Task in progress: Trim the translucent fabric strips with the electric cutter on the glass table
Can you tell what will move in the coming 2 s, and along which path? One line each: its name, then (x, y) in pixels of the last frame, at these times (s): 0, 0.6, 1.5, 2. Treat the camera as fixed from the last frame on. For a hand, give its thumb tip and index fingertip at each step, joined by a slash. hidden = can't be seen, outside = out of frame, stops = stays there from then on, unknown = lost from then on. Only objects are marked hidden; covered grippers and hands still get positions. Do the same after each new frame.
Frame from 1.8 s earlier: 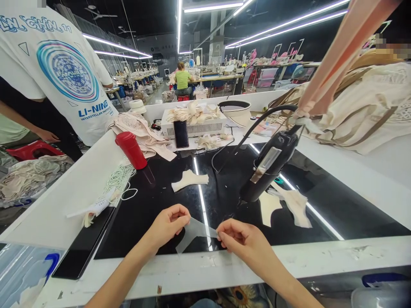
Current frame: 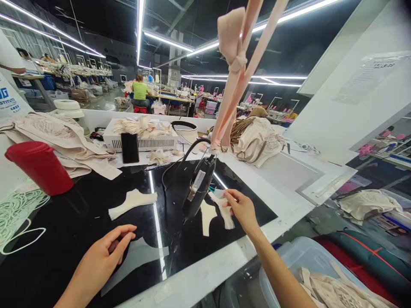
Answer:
translucent fabric strip: (220, 199) (231, 200) (145, 274) (144, 270)
left hand: (134, 233)/(134, 229) (133, 233)/(134, 229) (136, 272)/(134, 277) (121, 269)/(118, 278)
right hand: (225, 191)/(222, 195) (230, 190)/(228, 196) (156, 267)/(155, 275) (167, 261)/(166, 267)

